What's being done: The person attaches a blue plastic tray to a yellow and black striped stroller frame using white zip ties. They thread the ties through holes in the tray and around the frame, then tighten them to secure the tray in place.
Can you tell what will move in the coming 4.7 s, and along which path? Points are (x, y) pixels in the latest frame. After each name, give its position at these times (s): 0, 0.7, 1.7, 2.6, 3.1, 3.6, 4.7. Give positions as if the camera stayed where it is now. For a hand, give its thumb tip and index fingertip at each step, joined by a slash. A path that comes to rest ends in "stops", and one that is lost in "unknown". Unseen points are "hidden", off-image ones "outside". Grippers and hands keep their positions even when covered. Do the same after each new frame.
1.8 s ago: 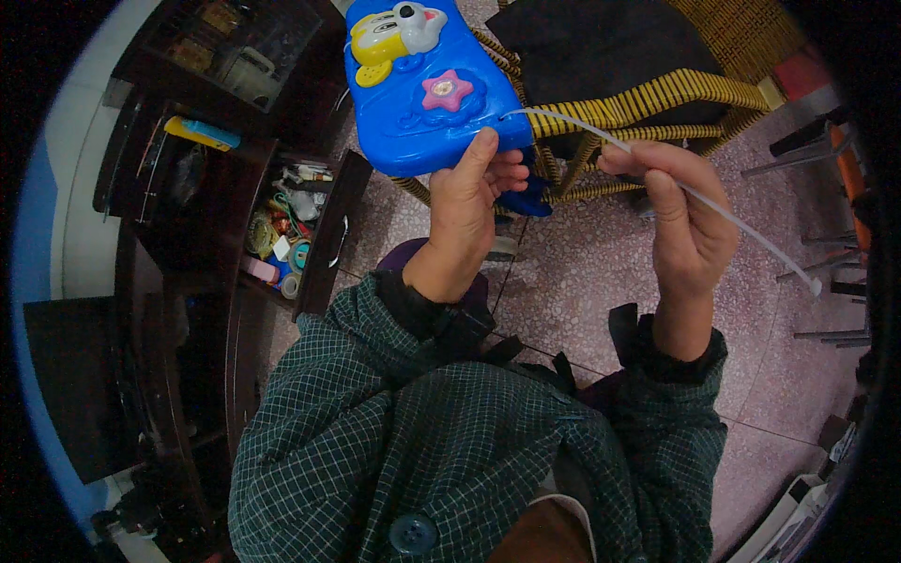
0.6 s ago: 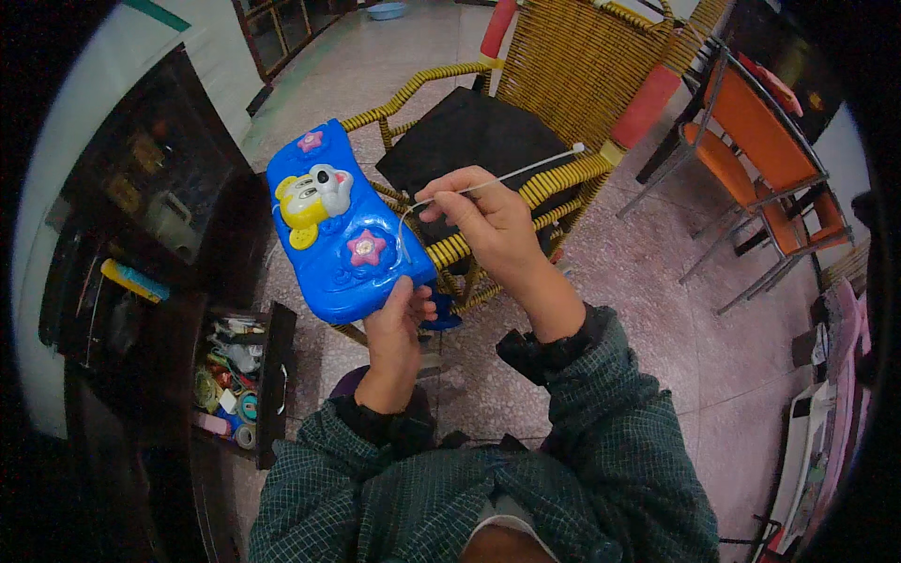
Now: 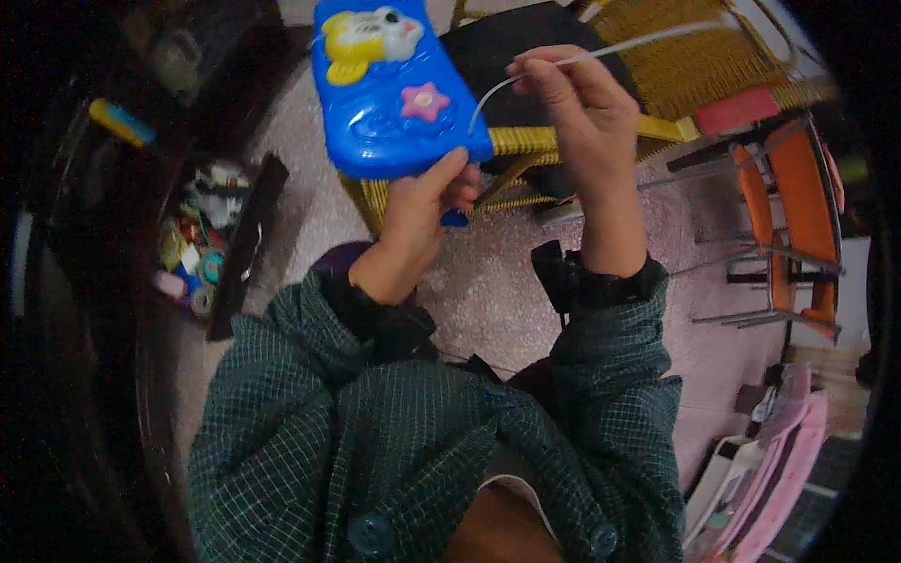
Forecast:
white zip tie: (584, 56) (587, 85) (593, 144) (568, 169) (590, 182) (559, 198) (557, 145)
right hand: (525, 66)/(521, 59) (499, 86)/(494, 80) (487, 122)/(491, 118) (486, 126)/(496, 124) (481, 115)/(490, 113) stops

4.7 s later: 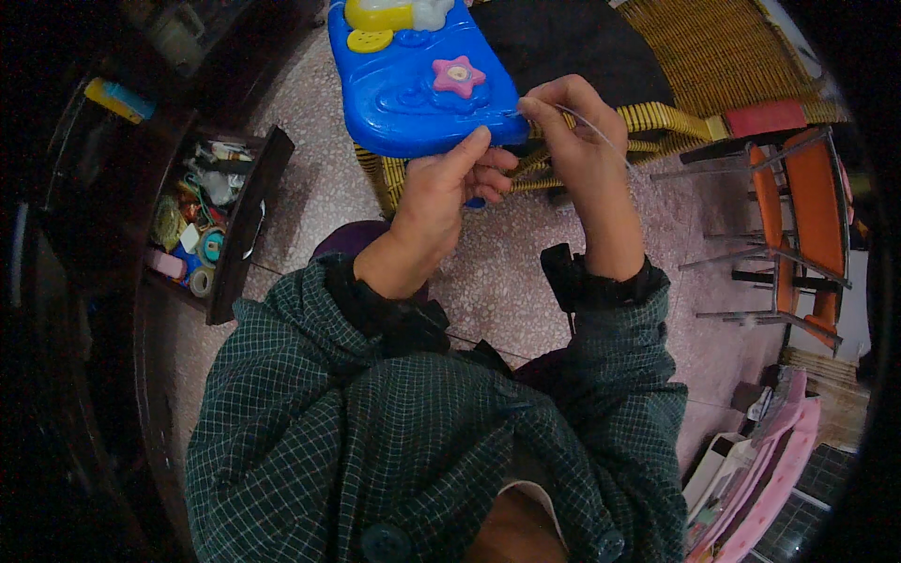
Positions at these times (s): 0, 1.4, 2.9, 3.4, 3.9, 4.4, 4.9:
white zip tie: (605, 139) outside outside outside outside outside (525, 8)
blue plastic tray with cartoon mouse: (420, 63) (435, 57) (440, 62) (433, 66) (430, 68) (441, 68) (440, 71)
left hand: (478, 130)/(497, 136) (380, 96)/(440, 108) (382, 91)/(443, 109) (386, 92)/(442, 98) (380, 91)/(438, 101) (386, 90)/(446, 104) (389, 92)/(447, 99)
right hand: (526, 105)/(537, 104) (488, 43)/(482, 30) (489, 64)/(489, 59) (489, 62)/(489, 57) (501, 27)/(499, 25) (508, 33)/(503, 23) (503, 43)/(503, 45)

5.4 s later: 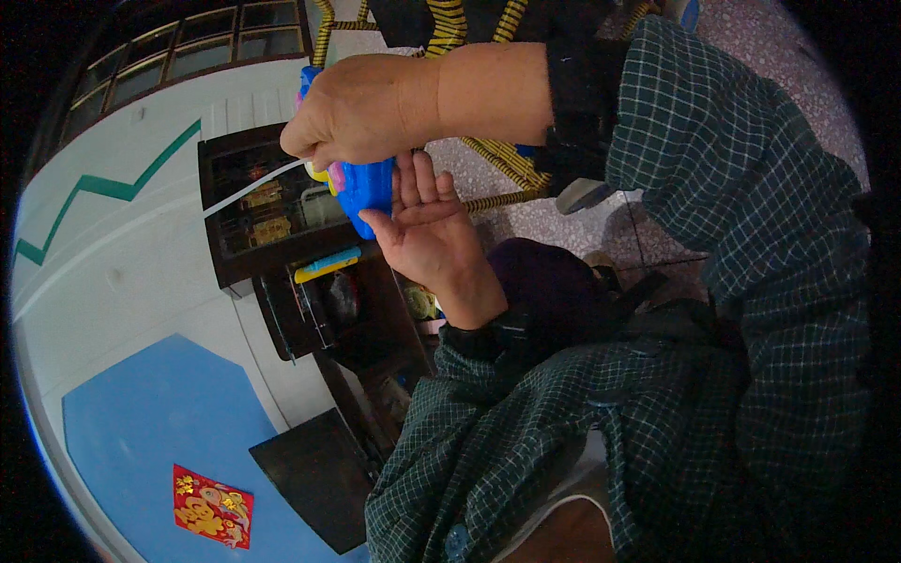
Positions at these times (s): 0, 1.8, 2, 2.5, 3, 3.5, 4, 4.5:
white zip tie: (279, 172) (280, 187) (280, 187) (280, 187) (280, 187) (280, 187) (269, 193) (291, 174)
blue plastic tray with cartoon mouse: (359, 172) (339, 150) (341, 152) (341, 156) (335, 157) (335, 155) (335, 145) (348, 142)
left hand: (352, 219)/(388, 159) (355, 217)/(373, 179) (350, 220)/(377, 175) (350, 220)/(376, 176) (370, 212)/(398, 168) (380, 202)/(409, 158) (301, 177)/(301, 162) (313, 150)/(325, 148)
right hand: (324, 169)/(328, 155) (392, 119)/(393, 116) (410, 129)/(399, 126) (398, 127)/(391, 124) (413, 130)/(410, 121) (413, 131)/(410, 125) (407, 135)/(407, 130) (413, 144)/(409, 130)

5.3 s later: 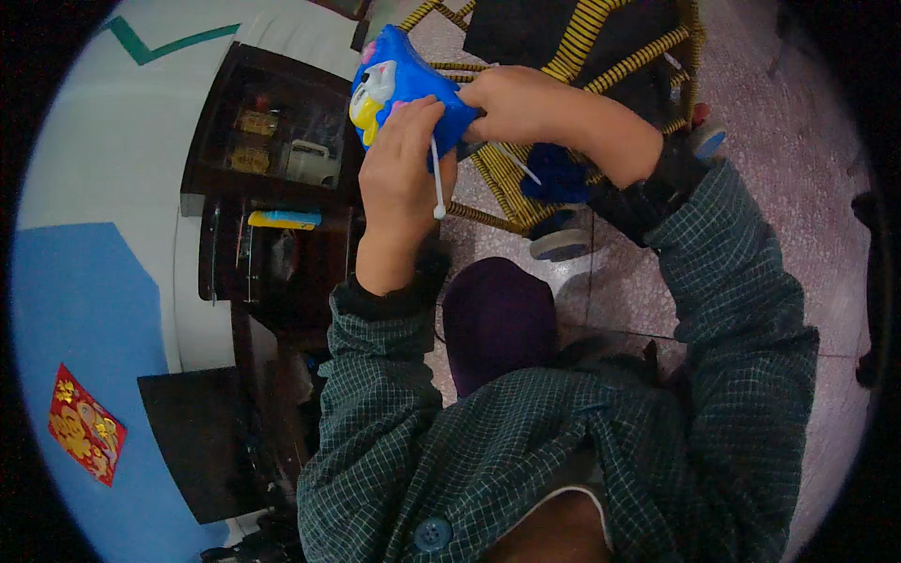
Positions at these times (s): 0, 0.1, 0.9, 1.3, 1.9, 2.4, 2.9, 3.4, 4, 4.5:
white zip tie: (435, 162) (429, 172) (418, 152) (389, 78) (345, 85) (379, 90) (346, 83) (398, 135) (344, 142) (369, 128)
left hand: (446, 148)/(443, 106) (444, 149)/(440, 110) (442, 143)/(409, 95) (434, 141)/(384, 94) (436, 139)/(383, 87) (439, 143)/(397, 94) (422, 122)/(365, 93) (425, 107)/(418, 103) (421, 111)/(422, 109) (437, 113)/(436, 110)
right hand: (471, 133)/(466, 117) (482, 134)/(479, 119) (452, 123)/(453, 110) (449, 119)/(436, 111) (436, 112)/(428, 108) (461, 116)/(455, 106) (465, 114)/(465, 109) (491, 103)/(487, 97) (507, 143)/(508, 141) (483, 147)/(472, 141)

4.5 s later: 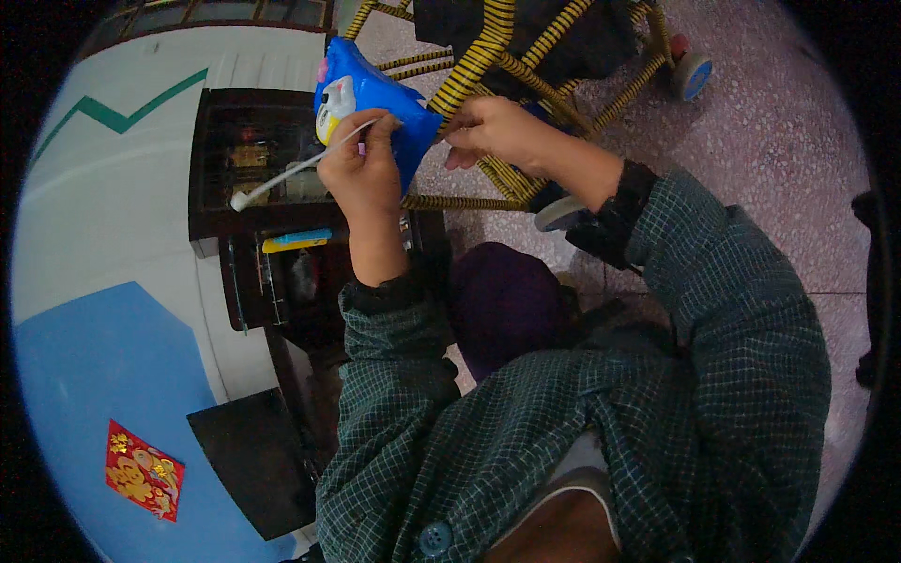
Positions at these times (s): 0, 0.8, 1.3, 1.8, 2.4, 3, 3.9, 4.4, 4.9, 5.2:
white zip tie: (317, 158) (360, 165) (394, 178) (333, 116) (351, 93) (297, 91) (299, 110) (298, 101) (295, 120) (295, 120)
blue plastic tray with cartoon mouse: (372, 101) (372, 101) (372, 101) (370, 103) (352, 101) (373, 134) (366, 140) (369, 136) (357, 108) (355, 108)
left hand: (386, 119)/(384, 117) (385, 123)/(384, 123) (392, 122)/(389, 123) (429, 149)/(399, 120) (418, 158)/(390, 131) (399, 158)/(374, 137) (395, 160)/(370, 140) (394, 162)/(375, 124) (391, 160)/(367, 117) (388, 159)/(357, 117)
right hand: (446, 138)/(435, 135) (443, 144)/(436, 140) (443, 141)/(436, 141) (447, 142)/(441, 148) (364, 126)/(370, 118) (344, 126)/(343, 111) (347, 131)/(349, 123) (348, 131)/(358, 121) (416, 95)/(416, 91) (416, 125)/(409, 119)

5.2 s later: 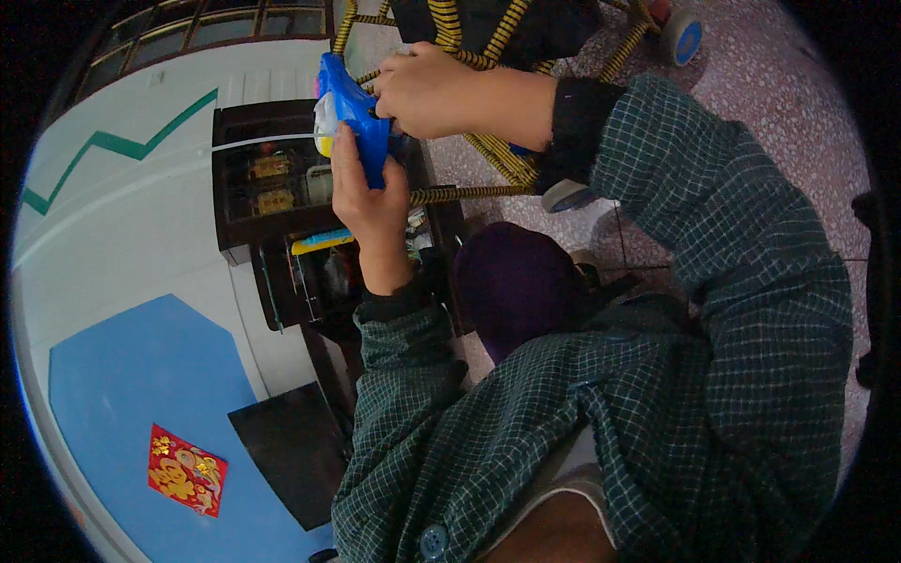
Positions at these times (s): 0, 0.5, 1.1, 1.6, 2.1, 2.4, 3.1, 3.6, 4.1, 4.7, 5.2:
white zip tie: (286, 137) (286, 137) (286, 137) (286, 137) (286, 137) (305, 154) (316, 149) (335, 131) (329, 133) (309, 141) (294, 158)
blue plastic tray with cartoon mouse: (352, 114) (346, 121) (348, 146) (346, 147) (345, 155) (347, 160) (346, 162) (346, 165) (344, 164) (340, 160) (345, 152)
left hand: (381, 158)/(345, 125) (374, 161)/(338, 133) (434, 199)/(423, 182) (417, 158)/(412, 139) (413, 161)/(419, 146) (415, 159)/(422, 140) (415, 154)/(423, 133) (412, 155)/(427, 133) (410, 155)/(434, 143) (400, 166)/(406, 159) (397, 159)/(401, 153)
right hand: (404, 124)/(398, 118) (393, 136)/(386, 130) (403, 146)/(393, 133) (408, 141)/(399, 129) (360, 146)/(350, 120) (361, 151)/(366, 135) (369, 146)/(370, 133) (375, 137)/(379, 125) (361, 133)/(362, 121) (344, 156)/(351, 140) (358, 134)/(364, 125)

